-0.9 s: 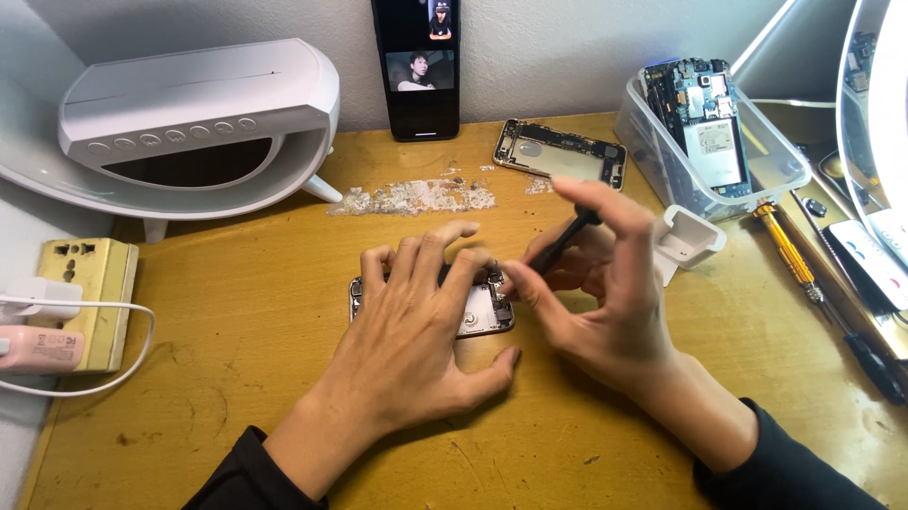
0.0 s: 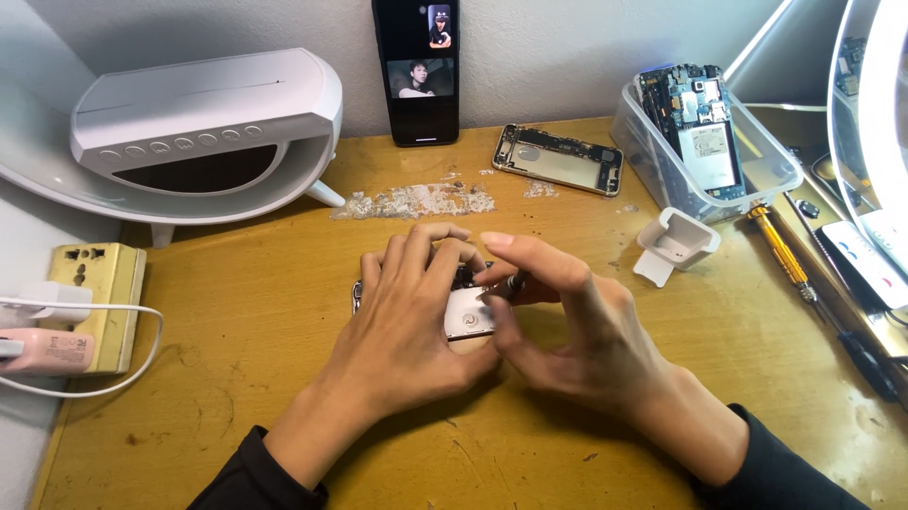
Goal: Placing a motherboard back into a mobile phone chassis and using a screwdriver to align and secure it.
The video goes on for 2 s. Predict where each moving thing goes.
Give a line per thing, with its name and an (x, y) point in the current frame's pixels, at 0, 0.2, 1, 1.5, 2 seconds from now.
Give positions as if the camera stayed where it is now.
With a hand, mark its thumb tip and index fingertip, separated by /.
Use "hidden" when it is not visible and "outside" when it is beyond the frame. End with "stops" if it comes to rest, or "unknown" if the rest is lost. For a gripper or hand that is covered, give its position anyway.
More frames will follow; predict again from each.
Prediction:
black precision screwdriver: (514, 283) (523, 277) (522, 273) (528, 267) (577, 231)
left hand: (500, 343)/(477, 278) (499, 342)/(477, 279) (500, 342)/(479, 301) (509, 347)/(479, 303) (506, 347)/(492, 288)
right hand: (490, 305)/(506, 240) (493, 289)/(516, 228) (497, 294)/(515, 224) (491, 289)/(532, 217) (534, 238)/(596, 166)

